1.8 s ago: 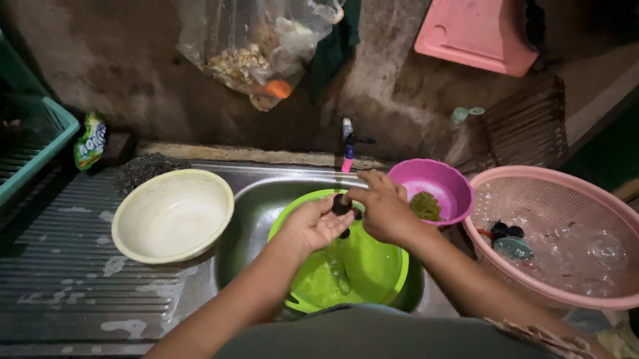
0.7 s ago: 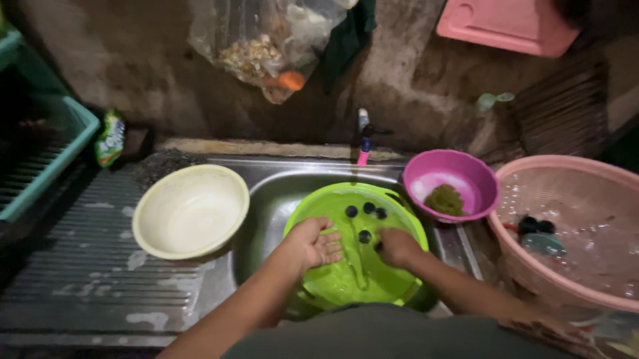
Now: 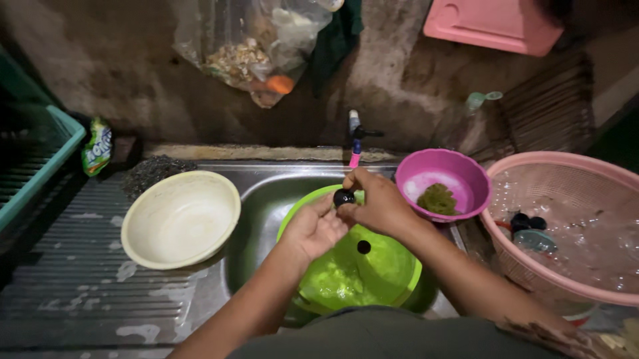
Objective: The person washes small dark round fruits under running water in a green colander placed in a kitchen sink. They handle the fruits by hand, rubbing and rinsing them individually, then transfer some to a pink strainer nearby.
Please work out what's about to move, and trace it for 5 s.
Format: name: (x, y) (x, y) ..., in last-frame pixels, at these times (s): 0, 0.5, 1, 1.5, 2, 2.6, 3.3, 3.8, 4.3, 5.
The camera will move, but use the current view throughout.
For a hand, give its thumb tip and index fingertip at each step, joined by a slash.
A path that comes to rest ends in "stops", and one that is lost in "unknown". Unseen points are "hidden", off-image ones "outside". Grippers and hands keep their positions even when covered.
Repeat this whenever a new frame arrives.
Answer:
small round black cap: (343, 198) (349, 190) (351, 192) (346, 190) (350, 192) (345, 192) (353, 188) (352, 195) (319, 221) (337, 208)
left hand: (329, 196)/(341, 193) (340, 182)/(355, 176) (340, 179)/(353, 177) (337, 183)/(348, 182) (340, 182)/(351, 180) (336, 184)/(346, 181) (343, 189)/(350, 191) (342, 190)/(352, 200) (314, 212)/(322, 219) (338, 201)/(339, 197)
right hand: (343, 210)/(350, 185) (352, 216)/(354, 193) (343, 218)/(347, 189) (346, 224)/(348, 195) (345, 220)/(350, 191) (348, 227)/(348, 196) (351, 188)/(346, 188) (355, 186)/(350, 193) (368, 263)/(367, 270) (355, 194)/(348, 193)

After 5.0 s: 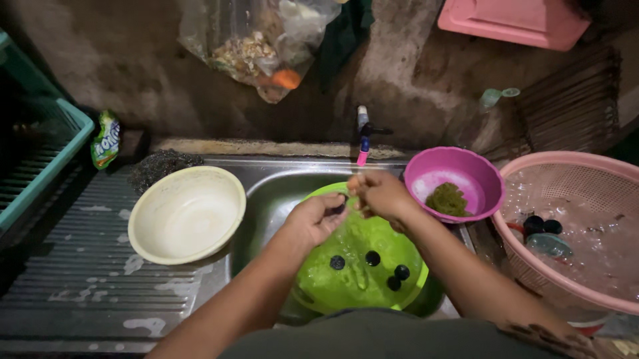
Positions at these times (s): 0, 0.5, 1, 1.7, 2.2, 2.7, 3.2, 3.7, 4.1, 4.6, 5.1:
small round black cap: (338, 204) (326, 211) (342, 199) (360, 190) (419, 206) (613, 211) outside hidden hidden hidden hidden
small round black cap: hidden hidden hidden hidden hidden hidden hidden hidden (408, 285) (366, 280) (341, 222)
left hand: (340, 198)/(341, 194) (330, 218)/(325, 200) (337, 197)/(343, 202) (331, 196)/(344, 200) (365, 181)/(386, 185) (561, 175)/(584, 191) outside (611, 189)/(622, 205) (414, 204)/(429, 209) (300, 222)/(319, 227) (335, 214)/(341, 208)
right hand: (357, 190)/(350, 189) (370, 250)/(355, 254) (342, 204)/(331, 186) (352, 204)/(354, 187) (421, 200)/(417, 194) (622, 219)/(607, 200) outside outside (456, 228)/(452, 228) (366, 292)/(363, 288) (348, 221)/(345, 212)

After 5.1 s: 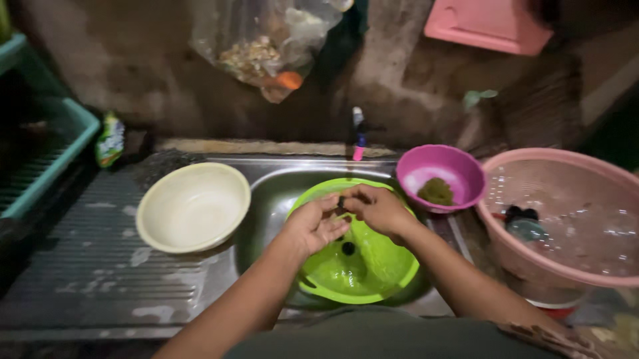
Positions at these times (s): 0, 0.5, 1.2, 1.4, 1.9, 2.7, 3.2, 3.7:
small round black cap: (340, 203) (345, 197) (353, 188) (360, 184) (359, 183) (356, 182) stops
left hand: (334, 199)/(338, 195) (330, 197)/(331, 203) (342, 182)/(351, 177) (349, 177)/(358, 180) (349, 173)/(355, 176) (344, 173)/(349, 173) stops
right hand: (346, 204)/(342, 197) (371, 254)/(379, 251) (358, 185)/(361, 186) (378, 179)/(374, 174) (384, 189)/(363, 179) (381, 190)/(356, 176) (376, 190)/(350, 179) (387, 193)/(357, 181)

